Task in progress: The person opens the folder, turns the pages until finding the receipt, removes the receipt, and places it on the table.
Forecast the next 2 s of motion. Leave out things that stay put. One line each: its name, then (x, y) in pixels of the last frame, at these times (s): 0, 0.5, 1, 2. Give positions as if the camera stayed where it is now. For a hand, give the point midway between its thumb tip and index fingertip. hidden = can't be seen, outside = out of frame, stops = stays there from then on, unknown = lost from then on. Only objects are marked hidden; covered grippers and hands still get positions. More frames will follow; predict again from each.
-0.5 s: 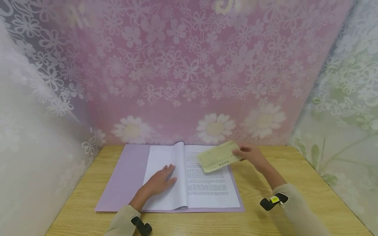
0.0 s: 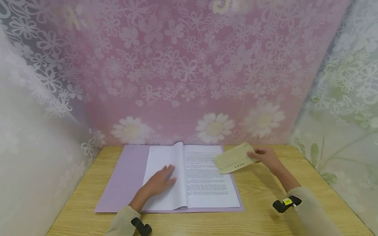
pale yellow paper receipt: (235, 158) (242, 162) (247, 165) (250, 167)
right hand: (251, 152) (259, 157) (264, 163) (268, 163)

